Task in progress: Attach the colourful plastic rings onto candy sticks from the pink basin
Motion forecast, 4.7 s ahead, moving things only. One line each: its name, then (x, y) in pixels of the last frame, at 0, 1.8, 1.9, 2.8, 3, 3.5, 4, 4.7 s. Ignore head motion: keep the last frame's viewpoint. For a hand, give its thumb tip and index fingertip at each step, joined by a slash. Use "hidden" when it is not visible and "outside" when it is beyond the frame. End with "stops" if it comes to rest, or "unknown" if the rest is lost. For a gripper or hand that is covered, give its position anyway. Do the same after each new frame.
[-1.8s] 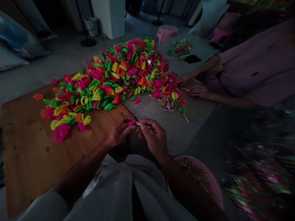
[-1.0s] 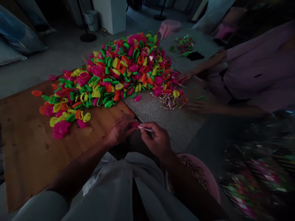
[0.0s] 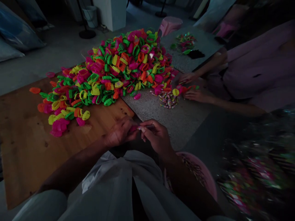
pink plastic ring: (134, 128) (207, 92) (207, 92) (207, 92) (207, 92) hidden hidden hidden
striped candy stick: (143, 128) (183, 99) (183, 99) hidden hidden hidden hidden hidden
pink plastic ring: (137, 96) (137, 96) (137, 96) (143, 99) (149, 107) (146, 118) (148, 123) (142, 121)
striped candy stick: hidden hidden hidden (167, 117) (162, 117) (156, 117) (151, 117) (147, 124)
right hand: (141, 128)/(141, 128) (175, 107)/(172, 103) (173, 108)/(170, 106) (166, 115)/(165, 116) (162, 116)/(159, 114) (153, 120)/(152, 114) (151, 117)/(148, 117) (148, 128)/(144, 124)

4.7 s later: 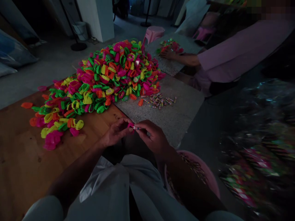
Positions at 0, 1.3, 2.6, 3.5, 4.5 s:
pink plastic ring: (131, 125) (134, 130) hidden (144, 118) (173, 91)
striped candy stick: (136, 128) (139, 131) hidden hidden (174, 98)
orange plastic ring: (141, 103) (141, 103) (141, 103) (141, 103) (129, 121)
left hand: (132, 130)/(132, 126) (137, 132)/(138, 130) (140, 128)/(135, 129) (138, 114)/(136, 116) (129, 119)/(130, 122)
right hand: (137, 131)/(133, 128) (141, 133)/(137, 130) (141, 127)/(140, 126) (150, 117)/(149, 118) (164, 102)/(164, 103)

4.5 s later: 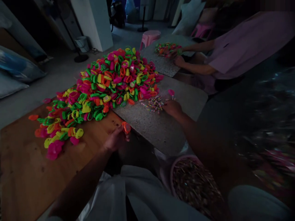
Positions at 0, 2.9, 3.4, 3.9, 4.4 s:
orange plastic ring: (126, 128) (136, 130) (135, 130) (141, 130) (184, 95)
striped candy stick: hidden (141, 130) (139, 131) (160, 116) (181, 102)
left hand: (125, 126)/(127, 129) (137, 133)/(136, 133) (135, 134)/(135, 135) (135, 128)/(132, 127) (134, 105)/(135, 104)
right hand: (163, 105)/(163, 106) (140, 131)/(138, 130) (139, 133)/(139, 134) (150, 128)/(148, 129) (175, 102)/(172, 102)

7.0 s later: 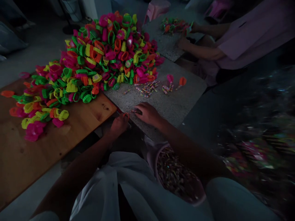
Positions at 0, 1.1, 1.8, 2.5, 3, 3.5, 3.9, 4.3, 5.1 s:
orange plastic ring: (126, 115) (126, 115) (128, 115) (172, 90) (173, 85) stops
striped candy stick: (134, 110) (131, 113) (154, 104) (177, 94) stops
green plastic ring: (116, 87) (116, 87) (116, 87) (116, 87) (116, 88) (120, 100) (124, 111) (121, 116) hidden
striped candy stick: (127, 91) (127, 91) (127, 91) (127, 91) (127, 91) (132, 100) (130, 110) (129, 113) (128, 115)
left hand: (125, 121)/(128, 119) (128, 117)/(129, 118) (128, 119)/(126, 120) (109, 94)/(109, 92) (115, 93)/(115, 90) unknown
right hand: (135, 112)/(134, 110) (130, 114)/(129, 115) (128, 117)/(128, 117) (174, 94)/(173, 95) (129, 95)/(125, 90) (130, 100)/(130, 100) (128, 111)/(129, 111) (131, 115)/(130, 112) (130, 117)/(127, 117)

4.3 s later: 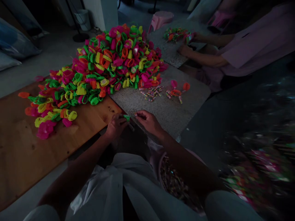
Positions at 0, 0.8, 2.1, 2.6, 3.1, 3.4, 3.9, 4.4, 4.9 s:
green plastic ring: (126, 118) hidden hidden (165, 84) stops
striped candy stick: (134, 115) (134, 118) hidden (170, 88) stops
pink plastic ring: hidden hidden hidden hidden (120, 90) (126, 112) (131, 112) (131, 112) (129, 120)
striped candy stick: hidden hidden hidden hidden hidden (144, 109) (144, 109) (144, 109) (139, 116)
left hand: (128, 122)/(127, 122) (132, 125)/(133, 124) (137, 124)/(136, 123) (120, 88)/(119, 86) (120, 92)/(119, 94) (124, 115)/(122, 115) (133, 117)/(131, 117) (127, 117)/(131, 114) (130, 122)/(131, 120)
right hand: (136, 117)/(135, 115) (135, 120)/(132, 119) (139, 121)/(137, 119) (169, 88)/(167, 89) (146, 102)/(146, 103) (147, 110)/(146, 109) (144, 110)/(144, 111) (144, 110)/(143, 111) (140, 116)/(138, 116)

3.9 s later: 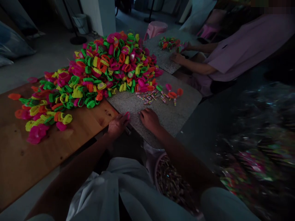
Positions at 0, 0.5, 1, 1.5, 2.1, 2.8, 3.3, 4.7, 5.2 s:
pink plastic ring: (127, 115) (128, 116) (127, 124) (127, 123) (127, 122) (126, 123) (125, 122) hidden (168, 90)
striped candy stick: (140, 113) (140, 113) (136, 120) (134, 122) (132, 122) (132, 122) (129, 123) hidden (173, 95)
left hand: (129, 121)/(128, 120) (124, 120)/(128, 118) (126, 126)/(127, 124) (128, 125)/(128, 123) (128, 126)/(129, 125) (129, 125)/(129, 126) (128, 125)/(129, 127) (128, 124)/(128, 124) (97, 100)/(95, 95)
right hand: (140, 114)/(140, 115) (141, 114)/(140, 114) (137, 120)/(135, 119) (133, 123)/(130, 122) (131, 122)/(128, 122) (132, 122)/(129, 122) (131, 124)/(128, 123) (130, 123)/(131, 124) (171, 94)/(169, 94)

